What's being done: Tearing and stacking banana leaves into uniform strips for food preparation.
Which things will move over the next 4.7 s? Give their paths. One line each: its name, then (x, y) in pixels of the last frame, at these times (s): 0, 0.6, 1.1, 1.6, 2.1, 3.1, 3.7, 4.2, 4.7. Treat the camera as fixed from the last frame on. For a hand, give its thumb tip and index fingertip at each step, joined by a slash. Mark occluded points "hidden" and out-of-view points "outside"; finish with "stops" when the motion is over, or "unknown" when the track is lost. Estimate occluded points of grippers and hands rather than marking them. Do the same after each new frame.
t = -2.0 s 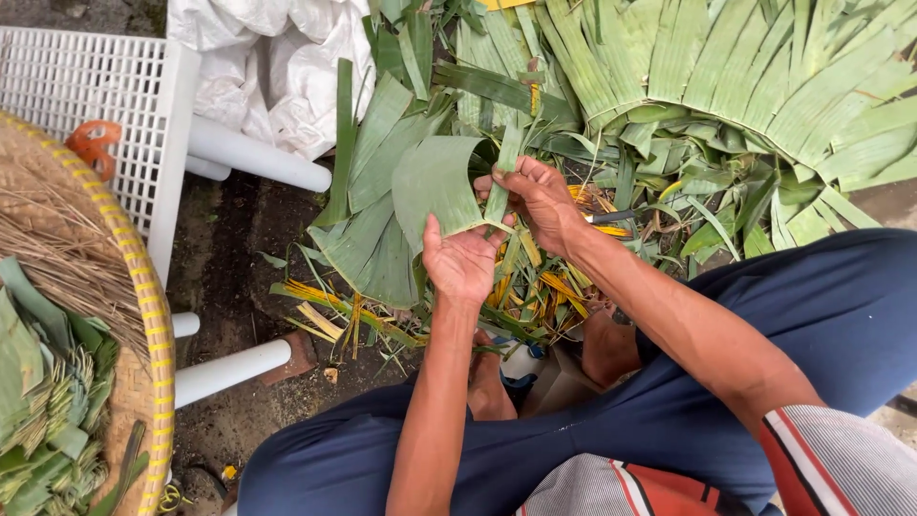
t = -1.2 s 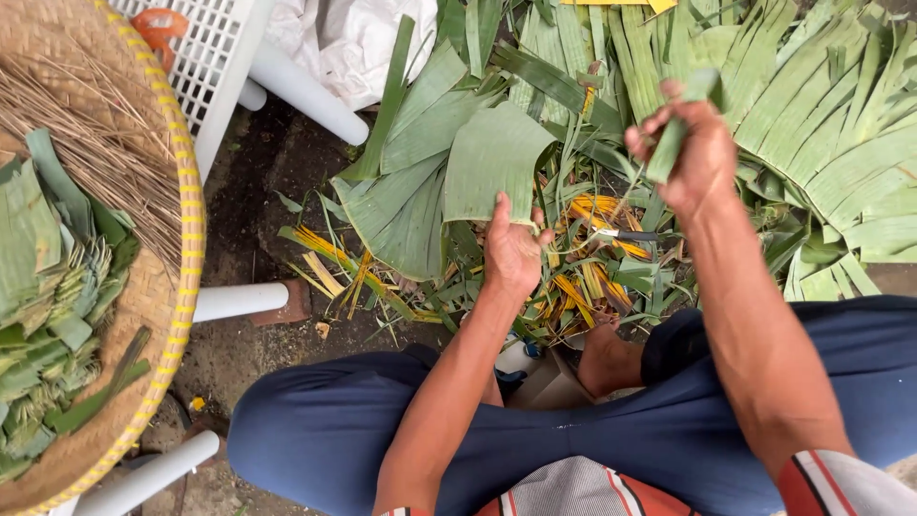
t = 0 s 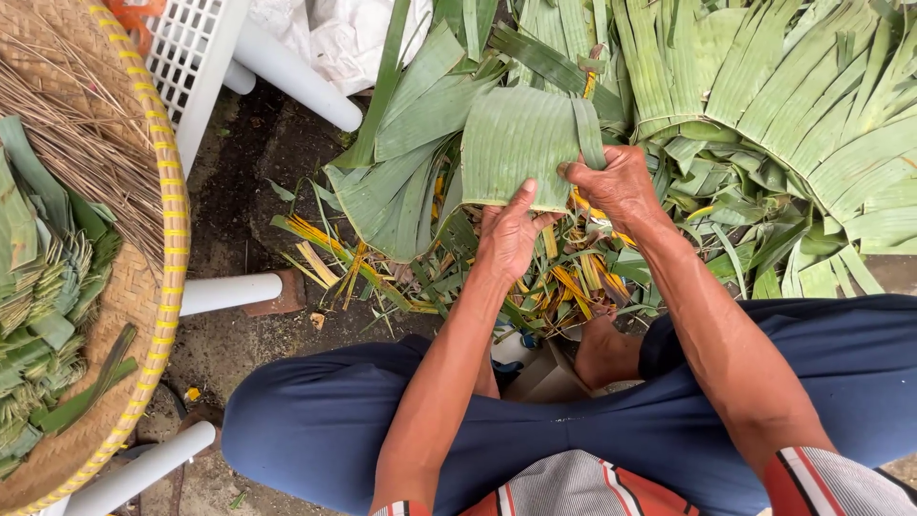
large green banana leaf section: (516, 143) (525, 134) (498, 156) (492, 153) (494, 138) (504, 182) (542, 173) stops
bunch of narrow banana leaf strips: (587, 133) (596, 129) (856, 107) (583, 168) (674, 107) (583, 165) (622, 174) (622, 177) (612, 171)
left hand: (531, 184)/(530, 175) (549, 182)/(542, 170) (513, 181)/(525, 181) (513, 176)/(523, 175) (503, 175)/(514, 180) (515, 221)/(526, 220) (546, 222)/(553, 216) (551, 226)/(559, 219) (550, 226)/(565, 220)
right hand: (567, 171)/(577, 177) (569, 160)/(575, 166) (911, 97)/(884, 103) (559, 162)/(563, 177) (675, 90)/(678, 96) (553, 183)/(550, 203) (587, 202)/(595, 205) (586, 204)/(596, 212) (587, 204)/(588, 209)

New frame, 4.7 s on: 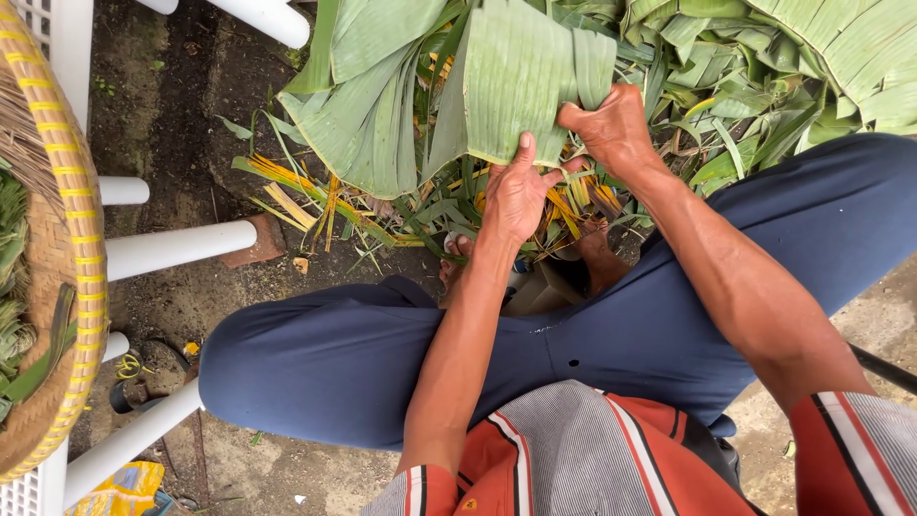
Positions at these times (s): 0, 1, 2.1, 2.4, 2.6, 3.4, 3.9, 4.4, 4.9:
large green banana leaf section: (516, 80) (458, 87) (486, 87) (507, 86) (496, 87) (510, 68) (516, 78) (518, 83) (529, 82)
bunch of narrow banana leaf strips: (595, 67) outside (618, 66) (588, 104) (597, 81) (589, 61) (586, 64) (584, 68) (599, 60)
left hand: (527, 140)/(545, 132) (450, 119)/(478, 113) (483, 141)/(510, 130) (501, 142)/(516, 141) (491, 134)/(503, 133) (503, 125)/(505, 117) (517, 129)/(509, 115) (520, 133)/(512, 119) (519, 129)/(518, 111)
right hand: (569, 111)/(570, 118) (639, 8)/(650, 30) (608, 66)/(595, 52) (584, 90)/(563, 96) (569, 97)/(555, 105) (561, 102)/(562, 98) (561, 105)/(569, 111) (554, 113)/(565, 117) (553, 93)/(561, 90)

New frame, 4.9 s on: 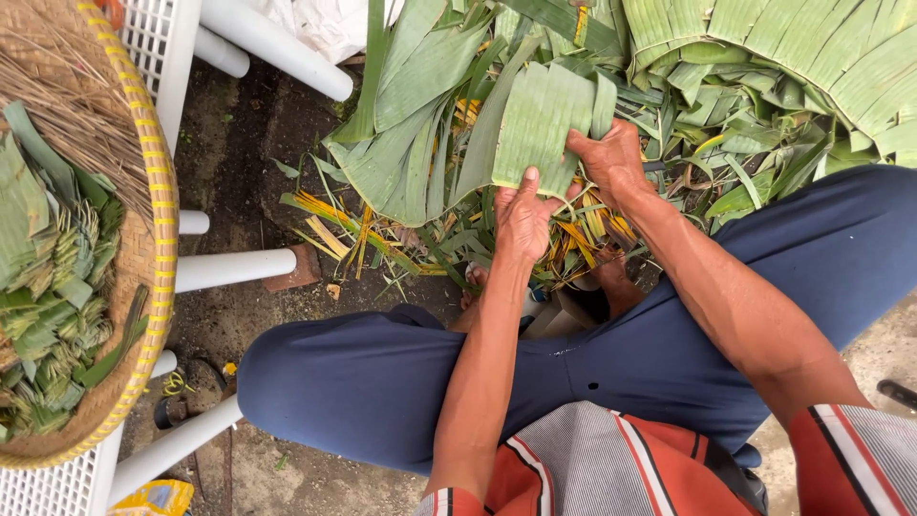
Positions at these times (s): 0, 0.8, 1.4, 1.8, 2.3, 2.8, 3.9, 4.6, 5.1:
large green banana leaf section: (540, 126) (498, 132) (505, 123) (508, 130) (521, 131) (538, 129) (548, 133) (511, 140) (517, 133)
bunch of narrow banana leaf strips: (603, 107) (613, 113) (621, 88) (632, 94) (579, 121) (593, 117) (607, 108) (609, 128) (610, 110)
left hand: (531, 166)/(530, 150) (480, 168)/(490, 162) (495, 166)/(508, 174) (504, 170)/(514, 171) (518, 160)/(527, 161) (534, 166)/(539, 167) (541, 174)/(546, 164) (508, 167)/(513, 169) (521, 169)/(531, 185)
right hand: (562, 135)/(569, 132) (568, 140)/(565, 157) (613, 93)/(617, 101) (616, 101)/(616, 99) (550, 157)/(556, 154) (567, 156)/(580, 158) (577, 136)/(582, 132) (564, 143)/(561, 158) (598, 115)/(604, 122)

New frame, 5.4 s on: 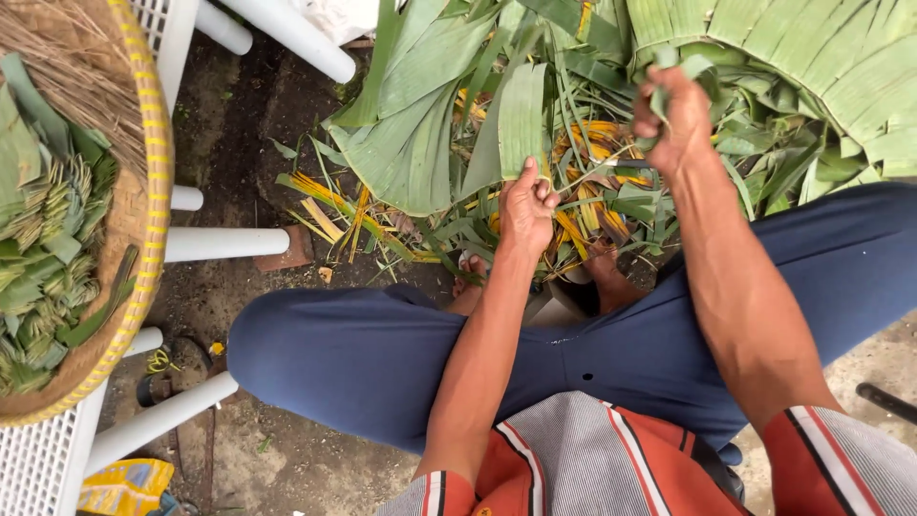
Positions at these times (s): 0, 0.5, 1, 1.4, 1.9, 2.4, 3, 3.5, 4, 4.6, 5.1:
large green banana leaf section: (520, 122) (543, 108) (555, 110) (556, 113) (555, 113) (553, 115) (530, 112) (542, 109) (549, 109) (543, 107) (522, 124)
bunch of narrow banana leaf strips: (666, 80) (607, 96) (611, 104) (610, 101) (607, 100) (613, 89) (787, 62) (640, 88) (776, 54) (596, 125) (626, 97)
left hand: (529, 161)/(533, 171) (553, 149)/(549, 156) (538, 144)/(546, 147) (548, 145)/(550, 144) (550, 143)/(552, 139) (551, 150)/(556, 143) (515, 149)/(524, 149) (533, 135)/(563, 130) (542, 145)/(573, 140) (555, 145)/(574, 156) (526, 137)/(534, 124)
right hand: (655, 67)/(656, 68) (577, 121)/(580, 126) (574, 135)/(584, 136) (576, 134)/(583, 134) (574, 138)/(577, 134) (580, 118)/(591, 117) (741, 43)/(712, 71) (588, 116)/(602, 118) (772, 33)/(777, 53) (576, 163)/(578, 161) (613, 119)/(606, 132)

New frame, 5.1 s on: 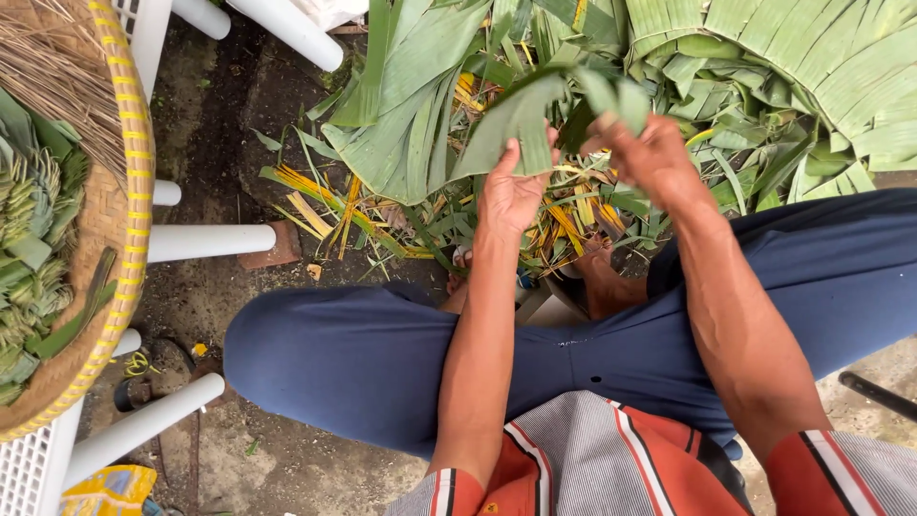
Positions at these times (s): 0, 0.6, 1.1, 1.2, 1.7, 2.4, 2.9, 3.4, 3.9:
large green banana leaf section: (510, 126) (492, 118) (495, 120) (509, 119) (523, 120) (520, 123) (533, 123) (522, 120) (527, 118)
bunch of narrow banana leaf strips: (616, 100) (591, 107) (613, 110) (601, 109) (609, 94) (619, 107) (636, 79) (584, 115) (592, 105)
left hand: (514, 139)/(522, 126) (512, 140)/(505, 126) (500, 144)/(500, 129) (505, 143)/(503, 129) (527, 142)/(510, 133) (528, 148)/(508, 134) (536, 155)/(515, 144) (530, 148)/(508, 135) (543, 145)/(521, 126)
right hand: (604, 122)/(596, 135) (576, 110)/(564, 121) (585, 125)/(577, 134) (572, 131)/(572, 136) (580, 118)/(582, 128) (593, 113)/(584, 120) (596, 107)/(607, 107) (555, 149)/(564, 144) (562, 141)/(570, 143)

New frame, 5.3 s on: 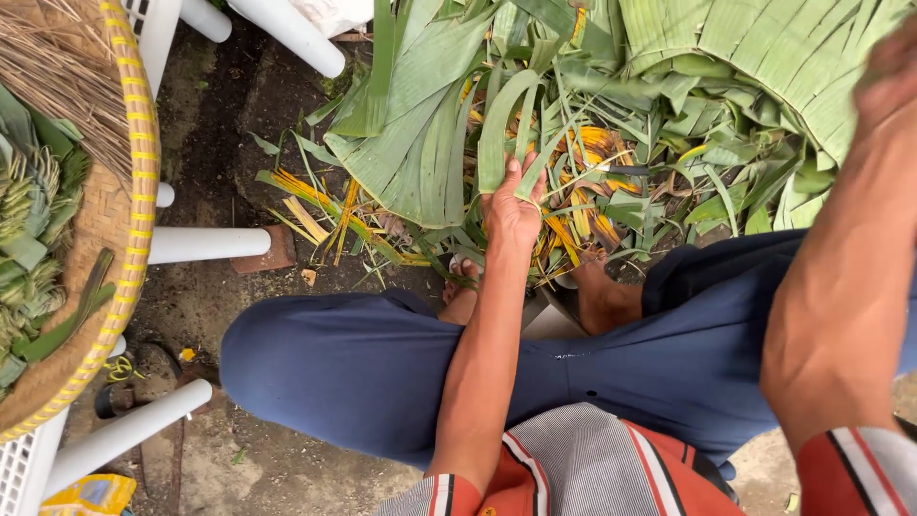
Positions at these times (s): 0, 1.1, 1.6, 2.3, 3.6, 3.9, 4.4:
large green banana leaf section: (500, 129) (522, 131) (526, 120) (541, 109) (526, 112) (522, 115) (509, 117)
bunch of narrow banana leaf strips: hidden (722, 73) (685, 108) (593, 123) (629, 94) (618, 87) (600, 105)
left hand: (516, 161)/(506, 153) (545, 168)/(565, 164) (509, 184)/(538, 174) (525, 149)/(560, 159) (547, 167)/(533, 148) (541, 168)/(518, 151) (538, 166)/(517, 154)

